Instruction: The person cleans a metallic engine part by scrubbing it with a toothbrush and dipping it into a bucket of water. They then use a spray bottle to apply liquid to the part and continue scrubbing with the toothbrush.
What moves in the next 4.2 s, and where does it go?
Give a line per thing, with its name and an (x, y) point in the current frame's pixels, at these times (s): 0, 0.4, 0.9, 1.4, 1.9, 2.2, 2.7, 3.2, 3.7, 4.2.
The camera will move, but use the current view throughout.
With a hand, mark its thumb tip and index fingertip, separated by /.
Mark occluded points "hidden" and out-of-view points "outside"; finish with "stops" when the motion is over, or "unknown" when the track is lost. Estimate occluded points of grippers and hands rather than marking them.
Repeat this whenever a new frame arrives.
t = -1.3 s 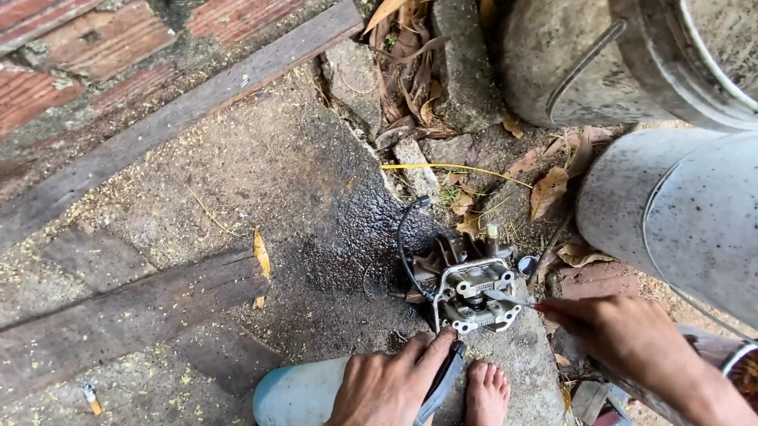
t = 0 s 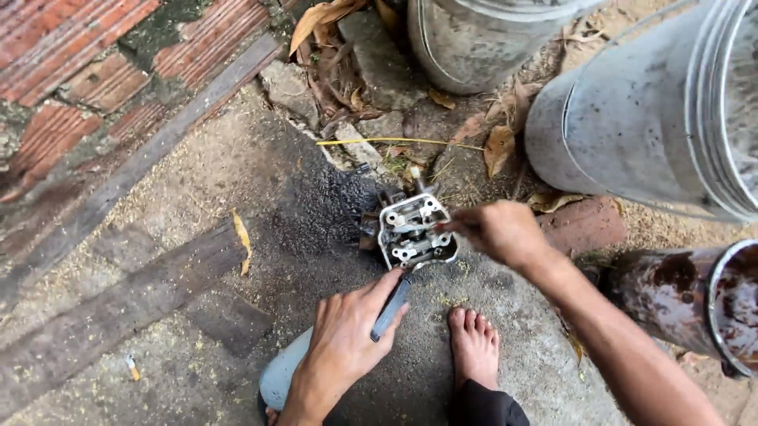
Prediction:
red and white toothbrush: (450, 226) (464, 218) (477, 218) (469, 221) (463, 216) (455, 218) (453, 223) (460, 214) (460, 216) (472, 219)
light blue spray bottle with dark trigger: (310, 355) (318, 376) (339, 346) (356, 346) (375, 355) (373, 359) stops
left hand: (406, 305)/(401, 267) (399, 312)/(385, 273) (411, 278)/(397, 257) (404, 283)/(384, 257) (409, 290)/(386, 260) (401, 292)/(383, 263) (404, 296)/(386, 268) (405, 298)/(386, 270) (407, 297)/(387, 268) (400, 294)/(377, 261)
right hand: (444, 231)/(445, 220) (473, 226)/(474, 213) (494, 228)/(492, 227) (482, 229)/(485, 226) (476, 220)/(477, 219) (462, 223)/(459, 221) (461, 228)/(459, 219) (465, 219)/(463, 215) (470, 220)/(462, 211) (481, 228)/(477, 218)

